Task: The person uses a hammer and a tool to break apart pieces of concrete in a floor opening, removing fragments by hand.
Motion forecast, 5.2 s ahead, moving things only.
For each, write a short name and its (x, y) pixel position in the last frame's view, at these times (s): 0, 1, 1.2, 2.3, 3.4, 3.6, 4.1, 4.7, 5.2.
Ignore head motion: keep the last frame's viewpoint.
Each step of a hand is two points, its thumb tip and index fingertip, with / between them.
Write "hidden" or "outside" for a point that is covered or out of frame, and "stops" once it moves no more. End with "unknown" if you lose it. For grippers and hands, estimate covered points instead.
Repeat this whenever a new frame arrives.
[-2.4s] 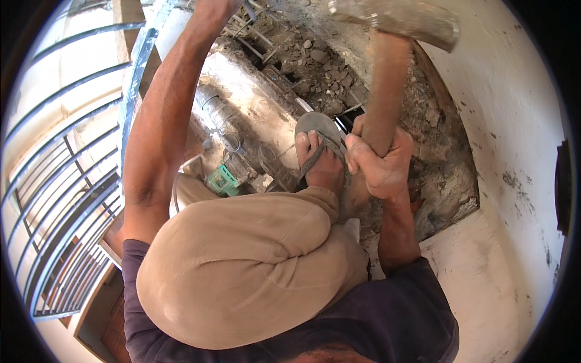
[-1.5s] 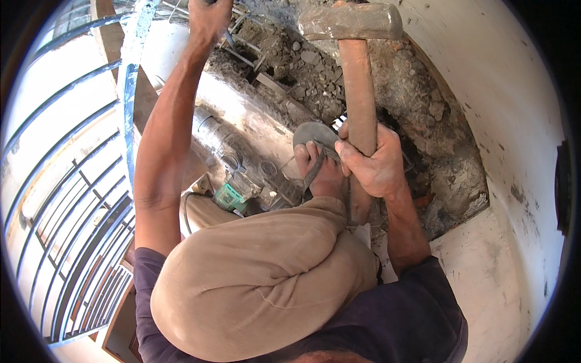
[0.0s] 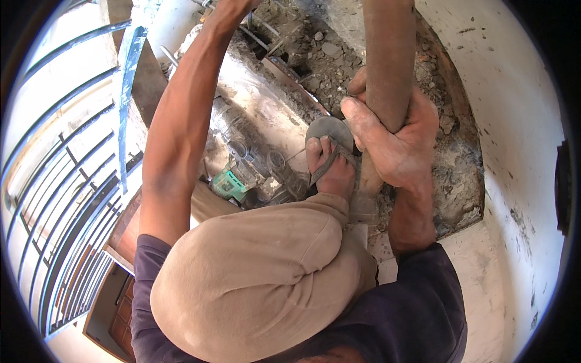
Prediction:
sledgehammer with wooden handle: (390, 68) (393, 74) (382, 80) (380, 77) (385, 56) (383, 27) (372, 7) (356, 64) (368, 96)
long steel chisel: (250, 18) (254, 14) (254, 16) (254, 29) (248, 23) (248, 24) (250, 22) (244, 22) (249, 21)
right hand: (349, 103)/(352, 90) (356, 111)/(358, 110) (353, 116)/(354, 113) (342, 114)/(344, 109) (339, 90)/(348, 87) (315, 41)/(326, 39) outside/(320, 11) outside outside

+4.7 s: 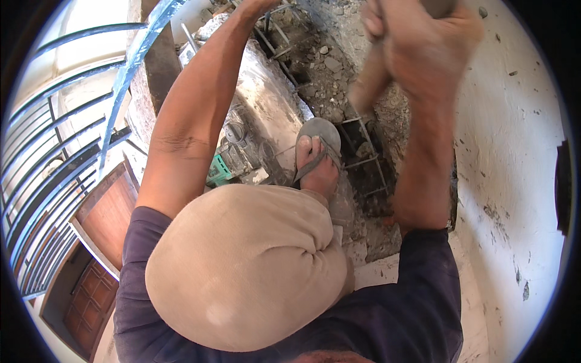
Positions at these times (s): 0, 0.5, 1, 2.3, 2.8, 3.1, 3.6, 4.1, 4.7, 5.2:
sledgehammer with wooden handle: (381, 64) (399, 75) (421, 94) (408, 95) (395, 46) (395, 38) (381, 40) (389, 48) (349, 22) (369, 10)
long steel chisel: (267, 20) (271, 21) (275, 22) (273, 18) (270, 22) (280, 20) (273, 18) (275, 23) stops

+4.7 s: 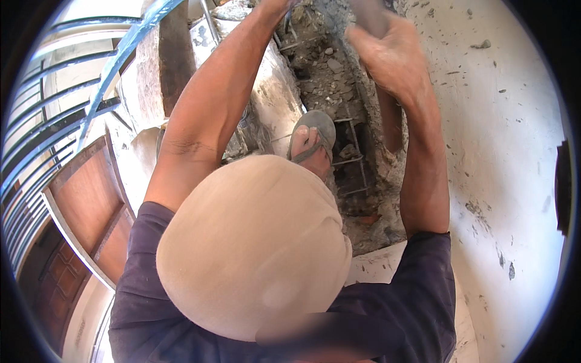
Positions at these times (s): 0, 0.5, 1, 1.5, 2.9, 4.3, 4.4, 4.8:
sledgehammer with wooden handle: (374, 25) (393, 20) (429, 54) (407, 60) (386, 88) (366, 81) (386, 74) (392, 75)
long steel chisel: (287, 20) (283, 18) (277, 14) (276, 6) (291, 7) (288, 13) (293, 9) (288, 15)
right hand: (343, 21)/(355, 31) (366, 17)/(374, 29) (386, 43)/(389, 50) (386, 50)/(383, 60) (362, 96)/(364, 102) (353, 89)/(354, 91) (363, 79)/(363, 85) (371, 76)/(373, 87)

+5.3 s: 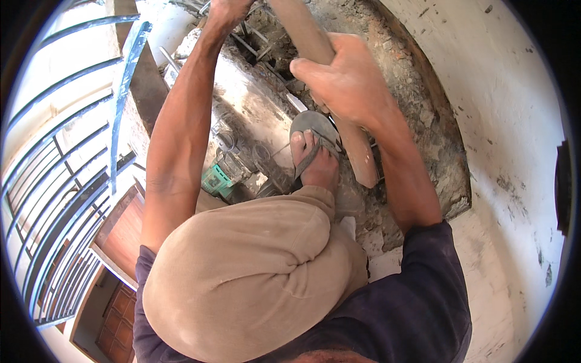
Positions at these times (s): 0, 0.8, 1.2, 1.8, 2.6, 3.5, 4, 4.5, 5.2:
sledgehammer with wooden handle: (314, 45) (376, 105) (372, 114) (390, 112) (408, 121) (385, 112) (363, 110) (347, 115) (340, 113)
long steel chisel: (243, 25) (234, 42) (230, 51) (262, 57) (251, 86) (222, 56) (184, 26) (210, 23) (224, 24)
left hand: outside outside outside outside outside/(189, 15) (170, 8)/(188, 36) (121, 0)/(131, 19) outside/(179, 6) outside/(217, 19)
right hand: (298, 65)/(312, 71) (354, 132)/(360, 140) (351, 133)/(359, 142) (358, 135)/(364, 141) (371, 145)/(377, 150) (360, 138)/(364, 147) (342, 138)/(346, 142) (334, 136)/(344, 138) (334, 122)/(341, 129)

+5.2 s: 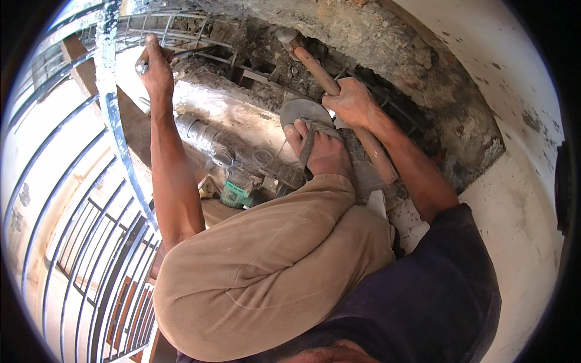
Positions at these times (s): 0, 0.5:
left hand: (154, 35)/(166, 56) (150, 17)/(164, 32)

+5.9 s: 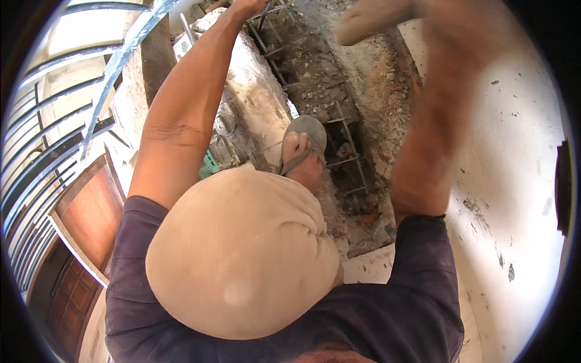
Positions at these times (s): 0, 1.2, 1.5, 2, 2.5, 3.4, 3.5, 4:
sledgehammer with wooden handle: (386, 14) (351, 54) (364, 100) (348, 97) (346, 92) (345, 125) stops
left hand: outside outside outside outside outside outside outside (279, 20)/(275, 17)

